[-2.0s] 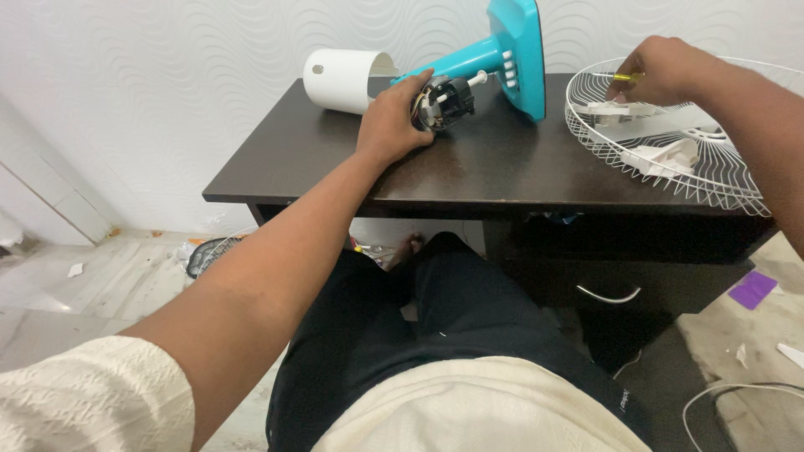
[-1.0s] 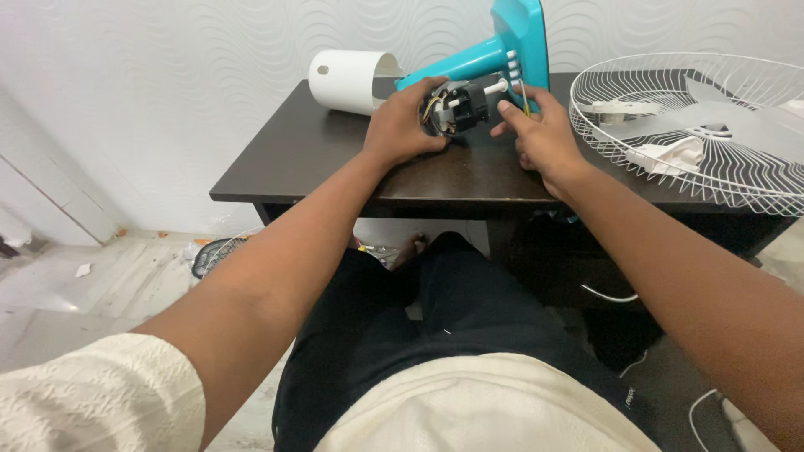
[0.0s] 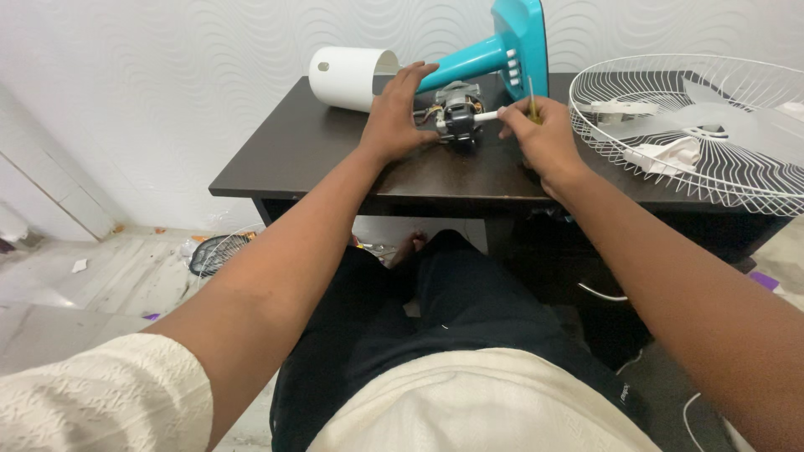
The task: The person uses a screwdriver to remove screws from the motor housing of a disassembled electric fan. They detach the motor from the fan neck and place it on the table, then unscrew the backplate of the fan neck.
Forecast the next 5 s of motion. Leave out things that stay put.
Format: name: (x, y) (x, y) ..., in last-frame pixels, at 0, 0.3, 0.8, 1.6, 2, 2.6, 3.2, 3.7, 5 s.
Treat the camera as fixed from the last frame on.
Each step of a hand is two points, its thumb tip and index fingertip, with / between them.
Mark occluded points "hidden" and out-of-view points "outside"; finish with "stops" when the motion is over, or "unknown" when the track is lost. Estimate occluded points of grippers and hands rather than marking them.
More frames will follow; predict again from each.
electric fan motor: (459, 114) (448, 115) (448, 117) (449, 115) (450, 114) (450, 112) (449, 110) (440, 107) (442, 105)
yellow screwdriver: (533, 105) (527, 110) (507, 119) (510, 110) (522, 107) (525, 109) (521, 110) (523, 109) (504, 120)
left hand: (438, 141)/(434, 67) (403, 112)/(404, 74) (430, 95)/(428, 86) (425, 97)/(429, 87) (462, 150)/(464, 89) (458, 145)/(463, 87) (438, 133)/(455, 85) (395, 104)/(396, 83) (395, 94)/(400, 83)
right hand: (502, 109)/(505, 122) (495, 117)/(497, 124) (471, 124)/(474, 110) (482, 124)/(484, 109) (483, 108)/(484, 112) (486, 119)/(488, 109) (482, 115)/(481, 105) (503, 121)/(510, 111) (471, 132)/(485, 145)

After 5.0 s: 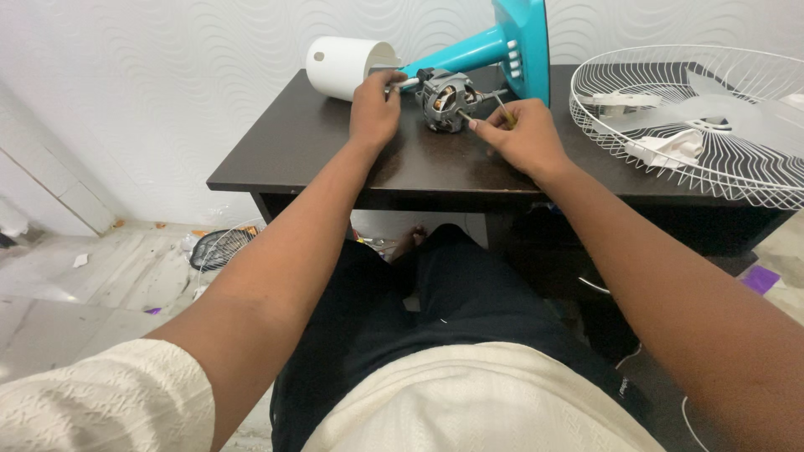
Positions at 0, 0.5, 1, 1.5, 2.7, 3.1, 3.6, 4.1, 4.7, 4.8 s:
electric fan motor: (443, 99) (443, 100) (443, 101) (443, 108) (460, 110) (461, 109) (459, 104) (450, 101) stops
yellow screwdriver: (507, 114) (529, 101) (512, 110) (500, 116) (533, 98) (524, 108) (519, 109) (488, 135) (478, 131) (477, 131)
left hand: (396, 87)/(402, 76) (393, 54)/(397, 83) (403, 64)/(407, 84) (405, 101)/(408, 90) (461, 144)/(471, 92) (460, 145)/(471, 92) (448, 136)/(462, 91) (446, 135)/(453, 82) (438, 128)/(447, 86) (438, 127)/(447, 85)
right hand: (473, 126)/(488, 140) (508, 111)/(520, 103) (493, 119)/(500, 109) (469, 121)/(472, 104) (494, 112)/(496, 101) (497, 114)/(497, 101) (511, 125)/(512, 119) (484, 145)/(490, 126) (473, 134)/(474, 126) (476, 135)/(474, 127)

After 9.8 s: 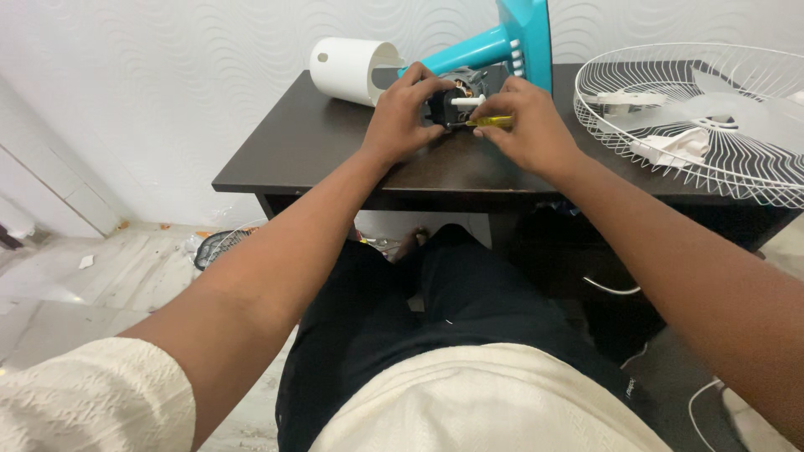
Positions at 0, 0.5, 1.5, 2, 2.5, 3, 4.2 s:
right hand: (476, 132)/(477, 115) (471, 135)/(487, 123) (475, 119)/(491, 120) (474, 117)/(491, 120) (482, 125)/(504, 139) (475, 125)/(485, 124) (472, 120)/(491, 122)

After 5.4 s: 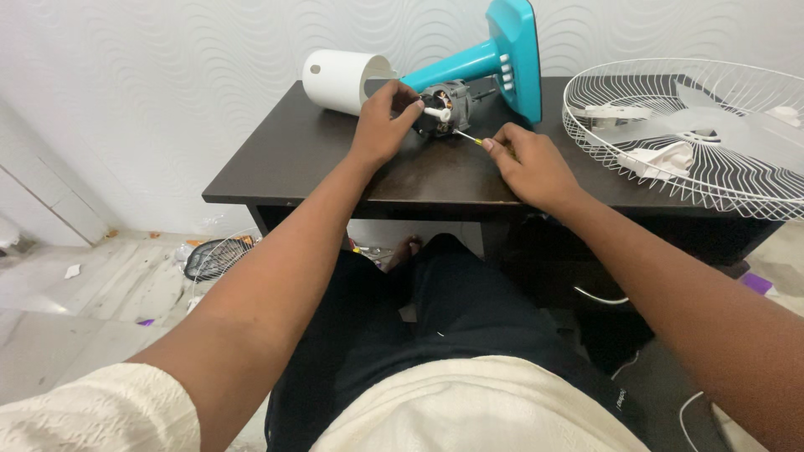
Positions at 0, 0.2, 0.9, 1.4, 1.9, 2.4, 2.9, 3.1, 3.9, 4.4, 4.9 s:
electric fan motor: (442, 108) (443, 109) (439, 112) (444, 114) (437, 118) (435, 126) (444, 110) (486, 61) (734, 16) (666, 67) (649, 78)
yellow screwdriver: (479, 142) (480, 140) (492, 122) (488, 107) (487, 106) (497, 104) (480, 104) (537, 65) outside (721, 54) (693, 60)
left hand: (420, 104)/(412, 100) (420, 104)/(410, 100) (398, 116)/(405, 93) (420, 109)/(415, 93) (421, 94)/(412, 85) (405, 85)/(396, 101) (407, 76)/(403, 115) (443, 21)/(435, 75) (530, 29)/(525, 26) (487, 106)/(479, 100) (480, 105)/(473, 102)
right hand: (486, 142)/(498, 151) (488, 141)/(498, 151) (468, 123)/(482, 134) (466, 108)/(468, 110) (464, 108)/(458, 111) (465, 86)/(469, 95) (437, 148)/(464, 81) (477, 112)/(515, 35) (730, 30)/(760, 43) (663, 82)/(698, 82) (643, 95)/(668, 89)

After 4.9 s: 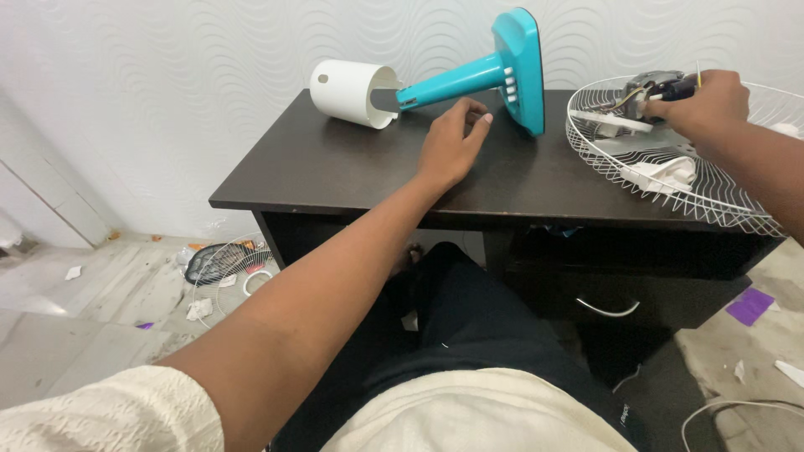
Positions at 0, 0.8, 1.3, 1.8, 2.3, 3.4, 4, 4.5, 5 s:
yellow screwdriver: (699, 79) (658, 49) (572, 128) (567, 124) hidden (522, 141) (521, 137) (501, 137) (469, 146)
teal fan stand with base: (505, 70) (505, 70) (512, 95) (510, 87) (479, 94) (484, 90) (489, 95) (469, 92) (481, 100)
left hand: (488, 117)/(481, 114) (474, 123)/(471, 118) (445, 94)/(442, 91) (475, 109)/(468, 93) (494, 131)/(473, 91) (489, 118)/(467, 104) (461, 110)/(455, 105) (435, 87)/(421, 96) (445, 107)/(433, 103)
right hand: (648, 111)/(673, 107) (625, 47)/(632, 62) (535, 117)/(552, 113) (537, 120)/(554, 109) (543, 103)/(513, 125) (531, 128)/(505, 129) (527, 130)/(507, 127) (499, 145)/(503, 136) (472, 148)/(471, 144)

